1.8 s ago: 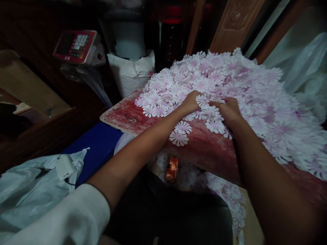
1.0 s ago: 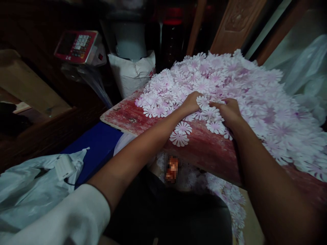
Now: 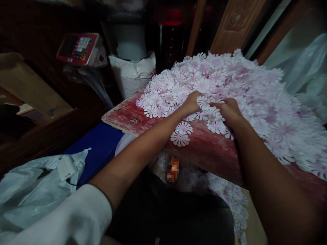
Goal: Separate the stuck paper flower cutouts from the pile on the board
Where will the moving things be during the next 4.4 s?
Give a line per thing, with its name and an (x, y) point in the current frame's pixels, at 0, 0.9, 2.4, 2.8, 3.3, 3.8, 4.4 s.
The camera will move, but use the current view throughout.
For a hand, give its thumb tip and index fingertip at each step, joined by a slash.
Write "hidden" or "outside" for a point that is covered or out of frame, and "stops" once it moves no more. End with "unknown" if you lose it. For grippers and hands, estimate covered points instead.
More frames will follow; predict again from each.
left hand: (205, 106)/(199, 106) (211, 105)/(199, 106) (207, 103)/(200, 105) (205, 102)/(200, 105) (212, 104)/(199, 105) stops

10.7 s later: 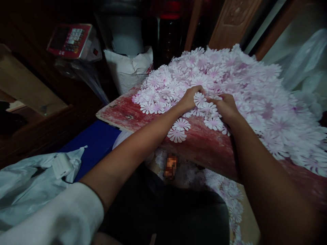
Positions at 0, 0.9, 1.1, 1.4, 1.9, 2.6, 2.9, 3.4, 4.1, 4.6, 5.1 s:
left hand: (213, 98)/(202, 97) (212, 98)/(202, 97) (213, 99)/(202, 97) (212, 100)/(202, 97) (210, 99)/(202, 97) stops

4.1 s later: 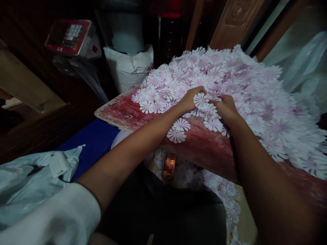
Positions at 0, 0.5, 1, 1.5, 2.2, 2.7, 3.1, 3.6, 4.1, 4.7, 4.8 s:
left hand: (208, 100)/(205, 98) (209, 100)/(204, 97) (208, 100)/(204, 98) (206, 99)/(204, 95) (204, 101)/(202, 89) (205, 101)/(202, 90) (211, 100)/(201, 91) (213, 100)/(201, 92) (209, 102)/(203, 92) (215, 100)/(203, 93) (215, 101)/(203, 93)

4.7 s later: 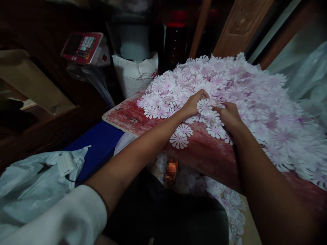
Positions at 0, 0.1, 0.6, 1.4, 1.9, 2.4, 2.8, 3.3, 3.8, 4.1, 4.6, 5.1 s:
right hand: (205, 102)/(213, 109) (205, 101)/(212, 108) (205, 103)/(211, 107) (209, 109)/(213, 108) (209, 109)/(213, 108) (206, 107)/(214, 108) (210, 108)/(214, 107) stops

